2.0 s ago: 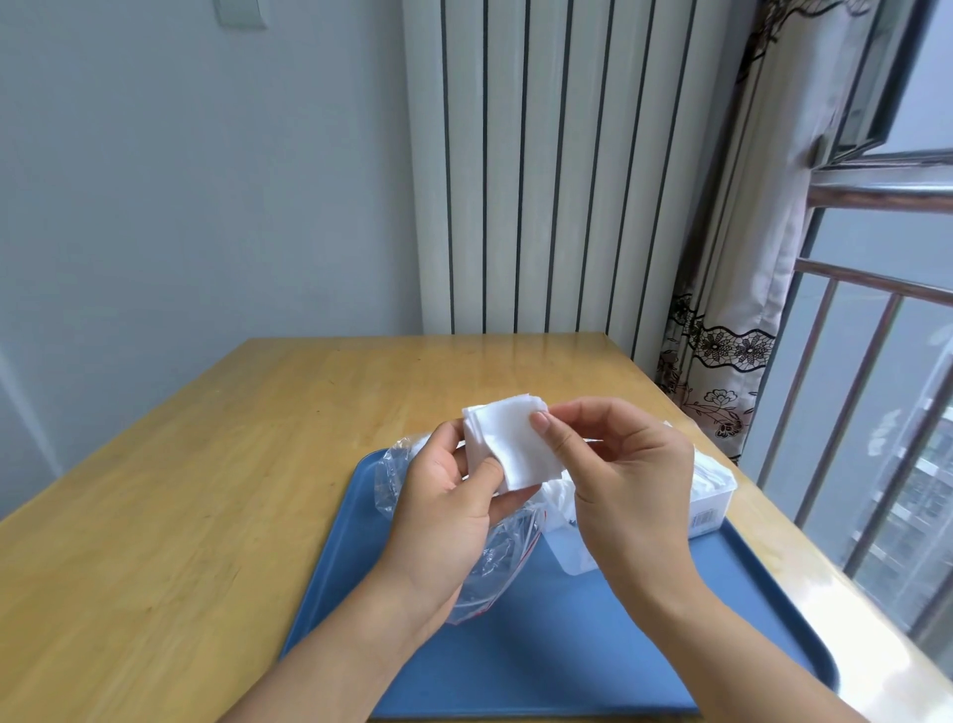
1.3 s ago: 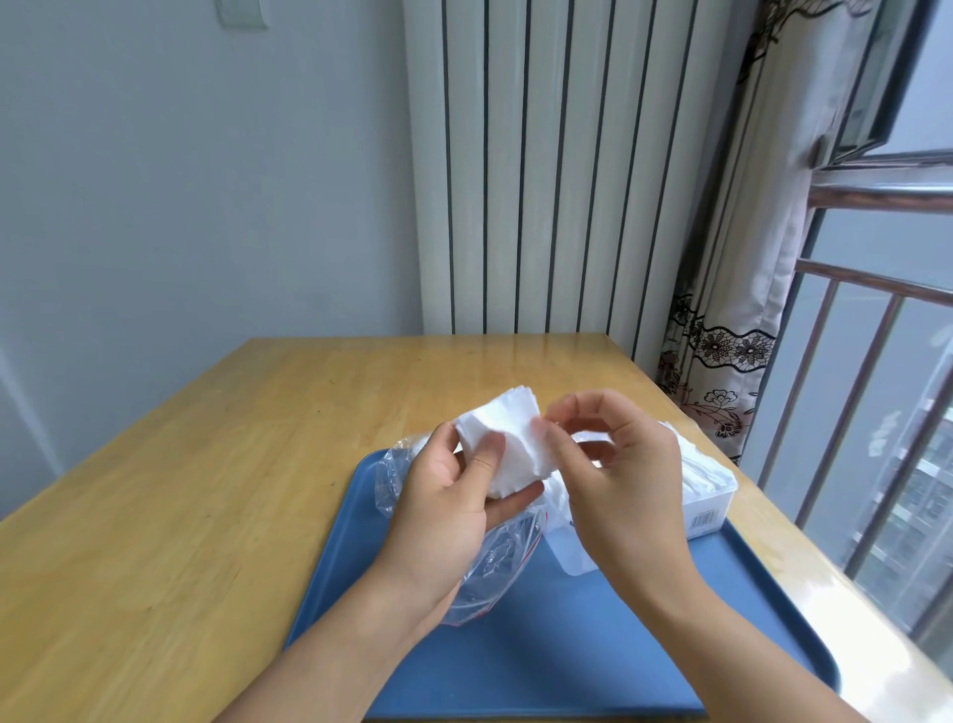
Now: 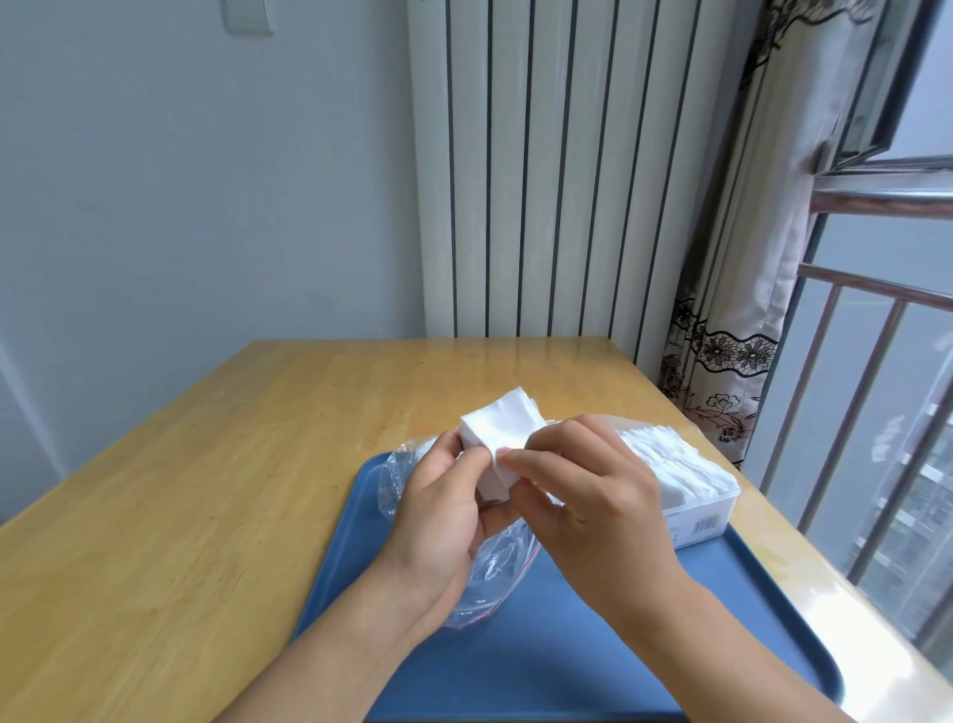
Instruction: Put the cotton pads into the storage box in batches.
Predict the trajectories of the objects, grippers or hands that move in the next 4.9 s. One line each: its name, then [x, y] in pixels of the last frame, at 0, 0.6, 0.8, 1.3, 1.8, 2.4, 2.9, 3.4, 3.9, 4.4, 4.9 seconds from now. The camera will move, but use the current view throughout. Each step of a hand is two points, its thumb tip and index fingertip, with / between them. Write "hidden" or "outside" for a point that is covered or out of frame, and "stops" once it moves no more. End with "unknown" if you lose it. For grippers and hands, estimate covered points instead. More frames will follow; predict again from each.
stack of white cotton pads: [503, 438] [510, 443] [513, 449] [573, 483] [626, 485] [628, 502] hidden hidden hidden hidden hidden
clear plastic zip bag: [476, 544] [476, 544] [476, 544] [476, 544] [476, 544] [476, 544] [476, 544] [476, 544] [462, 517] stops
left hand: [494, 450]/[524, 430] [503, 441]/[524, 420] [546, 462]/[557, 429] [578, 526]/[531, 419] [603, 593]/[609, 521] [612, 597]/[612, 531] [605, 586]/[604, 527] [502, 432]/[491, 386] [438, 445]/[432, 487] [429, 455]/[440, 496] [415, 446]/[427, 484]
right hand: [528, 454]/[512, 453] [545, 418]/[553, 362] [532, 430]/[536, 368] [553, 482]/[554, 470] [600, 488]/[632, 477] [595, 457]/[639, 455] [588, 496]/[595, 525] [555, 476]/[554, 495] [546, 561]/[475, 488] [528, 544]/[500, 523] [514, 533]/[482, 505]

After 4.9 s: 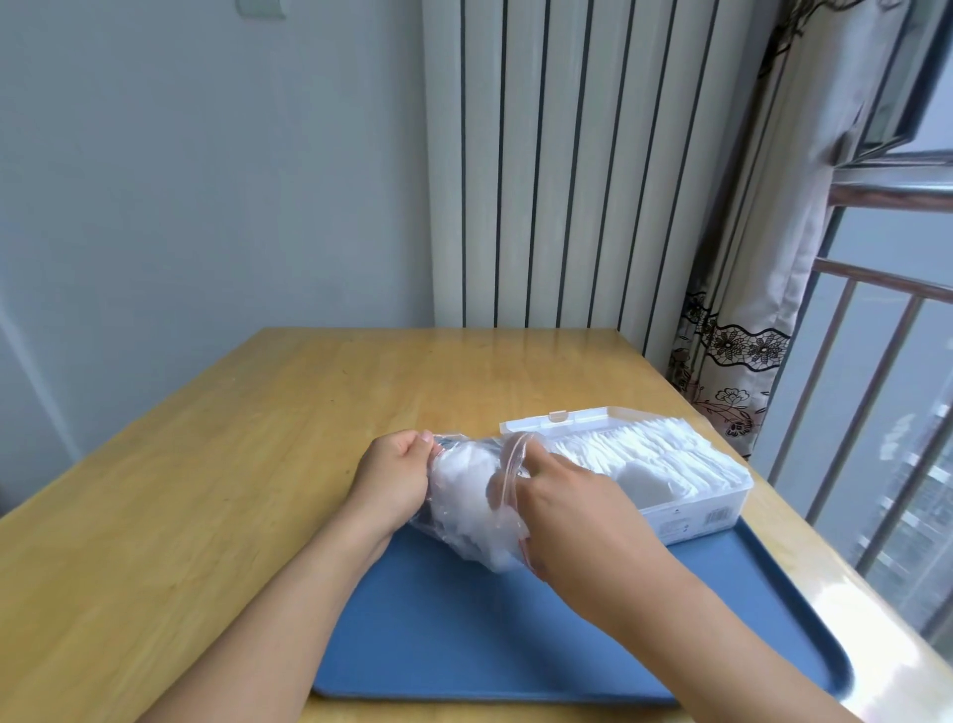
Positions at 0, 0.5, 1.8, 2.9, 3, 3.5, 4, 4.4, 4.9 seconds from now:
stack of white cotton pads: [488, 507] [584, 408] [570, 408] [575, 416] [569, 425] [555, 444] [545, 444] [645, 395] [629, 467]
clear plastic zip bag: [474, 502] [509, 536] stops
left hand: [426, 433]/[438, 470] [420, 370]/[416, 362] [525, 446]/[541, 404] [527, 448]/[543, 408] [525, 443]/[541, 406] [545, 442]/[553, 413] [541, 445]/[536, 374] [566, 473]/[546, 390] [627, 579]/[630, 494]
right hand: [526, 519]/[494, 491] [578, 420]/[571, 375] [619, 367]/[600, 365] [595, 377]/[605, 368] [590, 399]/[593, 354] [544, 424]/[567, 376] [533, 424]/[543, 357] [635, 376]/[655, 345] [609, 498]/[633, 436]

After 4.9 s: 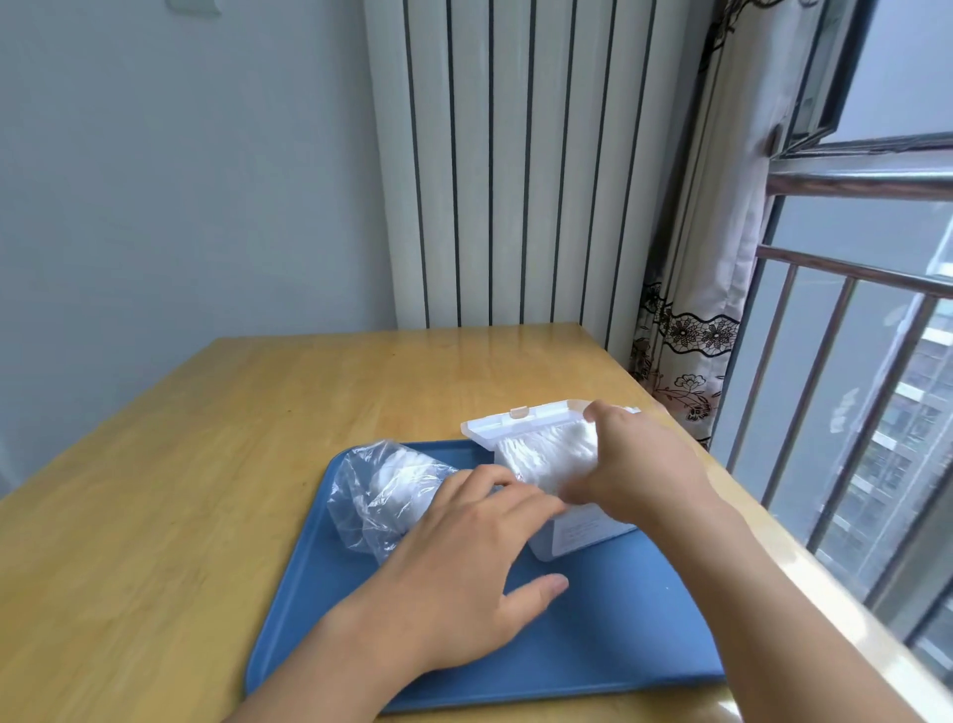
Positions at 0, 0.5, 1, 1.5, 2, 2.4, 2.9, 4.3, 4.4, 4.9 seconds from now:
stack of white cotton pads: [584, 459] [580, 480] hidden hidden hidden hidden hidden hidden hidden hidden
stack of white cotton pads: [408, 484] [408, 484] [408, 484] [408, 484] [408, 484] [408, 484] [408, 484] [528, 387] [510, 403] [490, 431]
clear plastic zip bag: [396, 499] [396, 499] [396, 499] [396, 499] [396, 499] [396, 499] [429, 529] [431, 528] [394, 490] [394, 490]
left hand: [579, 571]/[581, 486] [569, 568]/[572, 494] [563, 564]/[566, 498] [562, 561]/[564, 499] [560, 561]/[564, 504] [376, 391]/[363, 396] [388, 442]/[372, 485] [369, 398]/[345, 398] [410, 381]/[396, 349] [460, 413]/[445, 350]
right hand: [566, 490]/[589, 428] [581, 385]/[591, 402] [559, 395]/[531, 460] [531, 437]/[551, 502] [506, 463]/[537, 521] [524, 456]/[516, 470] [480, 550]/[494, 525] [519, 413]/[500, 363] [505, 429]/[481, 380] [462, 428]/[462, 412]

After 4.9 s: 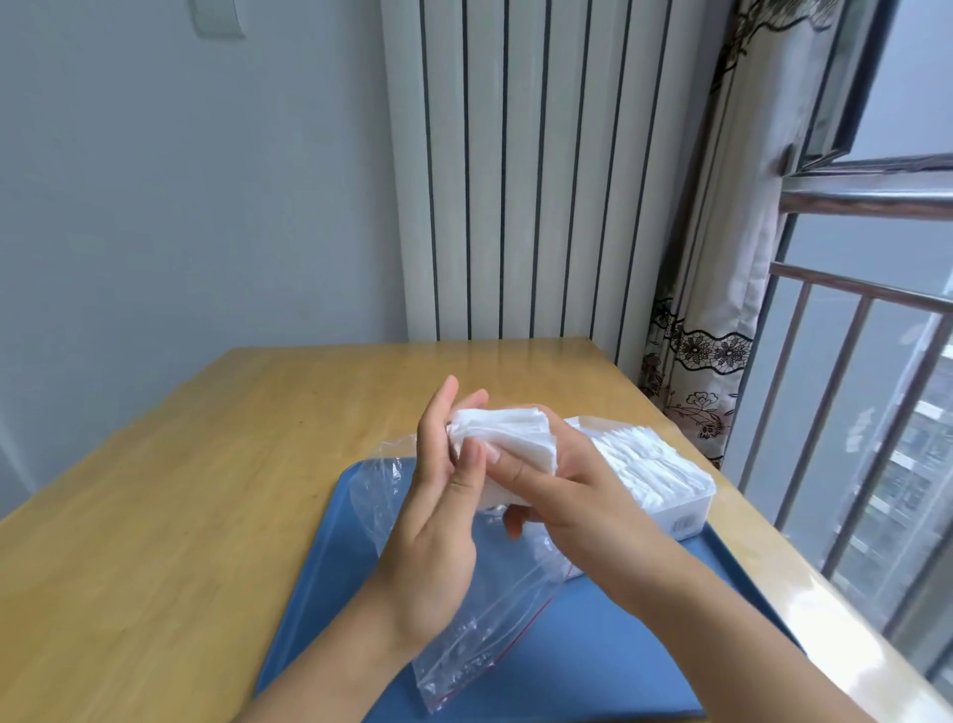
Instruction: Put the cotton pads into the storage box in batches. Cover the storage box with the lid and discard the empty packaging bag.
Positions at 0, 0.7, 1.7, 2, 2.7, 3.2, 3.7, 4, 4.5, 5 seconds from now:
stack of white cotton pads: [503, 450] [565, 477] [564, 511] [557, 517] hidden hidden hidden hidden hidden hidden
white plastic storage box with hinged lid: [633, 489] [633, 489] [633, 489] [633, 489] [633, 489] [579, 491] [560, 501] [557, 487] [567, 508] [563, 507]
left hand: [475, 434]/[460, 370] [554, 568]/[557, 532] [553, 564]/[543, 536] [532, 543]/[537, 519] [576, 547]/[560, 459] [607, 537]/[542, 457] [598, 464]/[530, 427] [510, 399]/[490, 373] [454, 384]/[475, 389] [529, 463]/[525, 431]
right hand: [476, 448]/[475, 431] [537, 480]/[579, 494] [520, 481]/[609, 497] [544, 500]/[618, 506] [636, 389]/[661, 385] [546, 477]/[594, 428] [570, 429]/[596, 456] [636, 398]/[615, 415] [608, 391]/[586, 409] [552, 448]/[539, 452]

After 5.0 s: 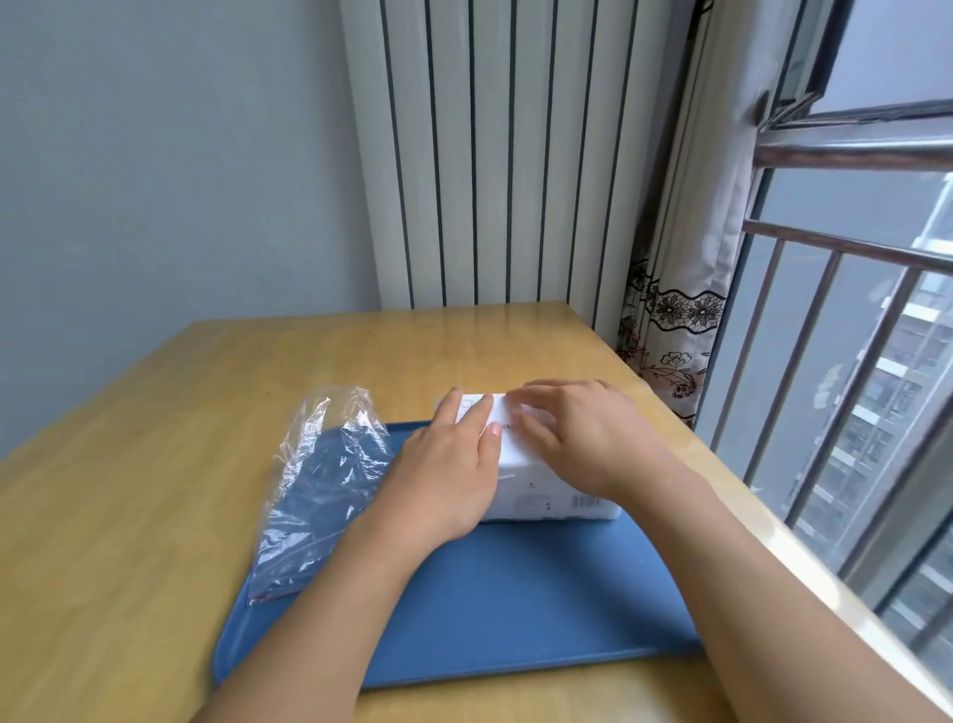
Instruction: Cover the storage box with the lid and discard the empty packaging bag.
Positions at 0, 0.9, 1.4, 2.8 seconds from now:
clear plastic zip bag: [320, 492] [320, 492] [349, 455] outside
white plastic storage box with hinged lid: [529, 465] [506, 448] [508, 444] hidden
left hand: [494, 423]/[492, 392] [471, 418]/[469, 383] [318, 384]/[307, 407] outside
right hand: [517, 407]/[506, 412] [490, 413]/[477, 396] [467, 410]/[463, 400] outside

